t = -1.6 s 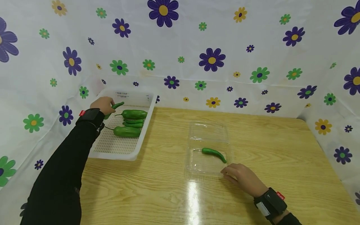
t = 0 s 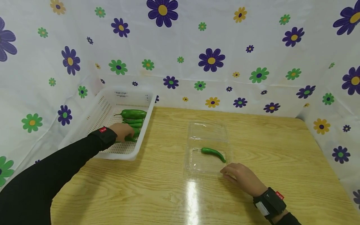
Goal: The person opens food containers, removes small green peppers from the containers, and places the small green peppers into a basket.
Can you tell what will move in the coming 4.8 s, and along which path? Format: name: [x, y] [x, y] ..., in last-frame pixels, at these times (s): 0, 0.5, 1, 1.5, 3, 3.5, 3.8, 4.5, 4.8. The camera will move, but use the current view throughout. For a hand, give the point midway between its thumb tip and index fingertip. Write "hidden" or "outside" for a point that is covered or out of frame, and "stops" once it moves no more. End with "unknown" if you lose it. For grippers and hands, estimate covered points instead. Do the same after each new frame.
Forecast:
small curved green pepper: [214, 152] [214, 152] [214, 152] [214, 152] [214, 152] [214, 152] [220, 154] [216, 160] [216, 161]
left hand: [127, 139] [128, 139] [128, 140] [127, 134] [202, 139] [211, 149] [209, 150] [207, 154] [209, 157]

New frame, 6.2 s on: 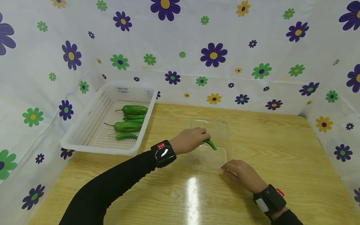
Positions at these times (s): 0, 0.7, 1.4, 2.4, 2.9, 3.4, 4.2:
small curved green pepper: [207, 141] [156, 116] [127, 123] [127, 137] [128, 139] [126, 140] [124, 140]
left hand: [199, 140] [153, 118] [126, 126] [126, 139] stops

